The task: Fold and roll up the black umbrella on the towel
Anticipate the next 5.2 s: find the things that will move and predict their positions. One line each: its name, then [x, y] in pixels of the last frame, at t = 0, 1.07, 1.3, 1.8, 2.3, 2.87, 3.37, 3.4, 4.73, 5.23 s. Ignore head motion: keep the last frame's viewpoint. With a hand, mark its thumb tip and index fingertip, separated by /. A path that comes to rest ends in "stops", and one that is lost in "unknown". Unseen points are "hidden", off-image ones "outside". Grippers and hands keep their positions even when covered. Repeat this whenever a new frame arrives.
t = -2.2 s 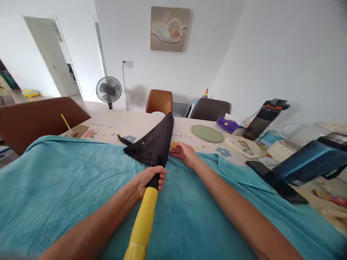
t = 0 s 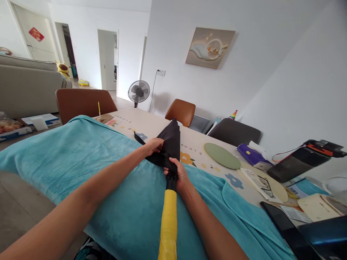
black umbrella with yellow handle: [169, 149] [176, 145] [179, 143] [183, 143] [174, 145] [180, 147] [179, 147] stops
left hand: [164, 145]/[165, 145] [170, 151]/[172, 153] [181, 169]/[181, 169] [167, 135]/[167, 135] unknown
right hand: [169, 158]/[170, 161] [186, 146]/[186, 151] [194, 144]/[194, 149] [201, 143]/[202, 147] [182, 145]/[182, 150] [188, 145]/[190, 147] [184, 146]/[187, 149] [184, 146]/[187, 149] [174, 150]/[172, 153] unknown

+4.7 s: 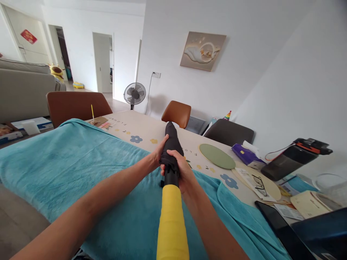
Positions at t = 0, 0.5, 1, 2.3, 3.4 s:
black umbrella with yellow handle: [171, 148] [169, 149] [167, 149] [157, 154] [208, 165]

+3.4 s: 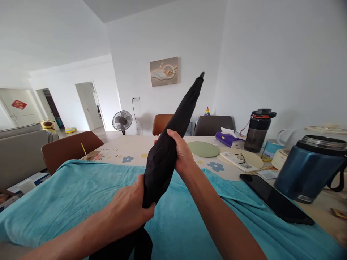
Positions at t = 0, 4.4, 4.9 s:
black umbrella with yellow handle: [165, 155] [163, 163] [172, 161]
right hand: [167, 131]/[165, 134] [173, 133]/[168, 136] [187, 125]/[177, 131]

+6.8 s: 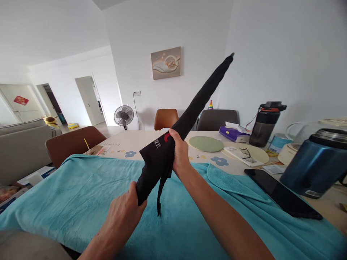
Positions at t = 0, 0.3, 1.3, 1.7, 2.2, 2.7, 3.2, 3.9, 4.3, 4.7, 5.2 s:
black umbrella with yellow handle: [166, 149] [168, 149] [170, 151] [173, 156] [169, 152] [166, 156] [165, 156] [153, 164] [146, 166] [141, 164] [141, 166]
left hand: [144, 196]/[139, 194] [152, 208]/[147, 199] [157, 204]/[150, 200] [154, 168]/[177, 173] [172, 180]/[167, 178] [167, 174]/[159, 161] [170, 166]/[169, 160] [157, 173]/[152, 182] [151, 175]/[154, 172] [149, 172]/[148, 176] [147, 175]/[146, 177]
right hand: [171, 130]/[169, 134] [174, 129]/[171, 134] [174, 128]/[174, 133] [180, 128]/[174, 130] [174, 125]/[169, 132] [167, 134]/[167, 137] [168, 133]/[167, 134] [156, 148]/[156, 154] [150, 157]/[150, 159] [146, 154]/[141, 158] [146, 158]/[146, 157]

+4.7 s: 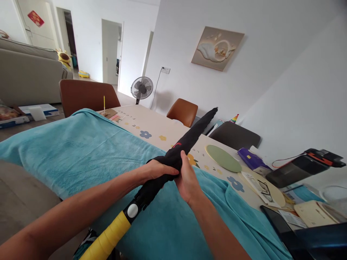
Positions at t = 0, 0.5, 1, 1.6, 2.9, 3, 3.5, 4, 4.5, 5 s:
black umbrella with yellow handle: [170, 159] [165, 159] [169, 168] [172, 169] [176, 176] [176, 176] [175, 179] [178, 177] [179, 179] [175, 182]
left hand: [178, 172]/[173, 175] [170, 171]/[166, 172] [171, 182]/[169, 179] [173, 183]/[167, 169] [171, 190]/[169, 174] [172, 191]/[168, 179] [179, 190]/[164, 184] [166, 176]/[170, 198] [163, 201]/[165, 187] [163, 201]/[160, 178]
right hand: [182, 151]/[171, 151] [181, 156]/[180, 154] [169, 171]/[168, 172] [179, 153]/[179, 154] [171, 162]/[169, 163] [170, 162]/[168, 163] [172, 160]/[170, 158] [179, 154]/[177, 153] [183, 159]/[182, 160] [184, 167]/[181, 168]

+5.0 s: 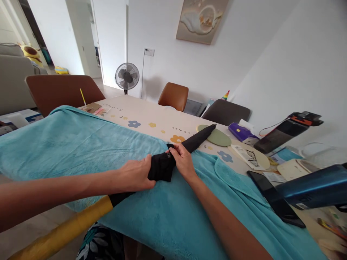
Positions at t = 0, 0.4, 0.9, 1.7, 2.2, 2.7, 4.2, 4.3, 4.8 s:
black umbrella with yellow handle: [164, 163] [166, 164] [162, 154] stops
left hand: [154, 181]/[151, 162] [154, 189]/[150, 184] [135, 160]/[140, 161] [158, 161]/[158, 152] [156, 160]/[155, 160] [156, 162]/[154, 165] [157, 160]/[158, 164] [158, 161]/[156, 164] [154, 160]/[156, 153]
right hand: [171, 148]/[169, 150] [176, 150]/[176, 150] [174, 153]/[172, 153] [167, 156]/[164, 156] [166, 157]/[163, 157] [166, 161]/[164, 161] [163, 148]/[161, 149] [162, 146]/[161, 148] [161, 147]/[161, 147]

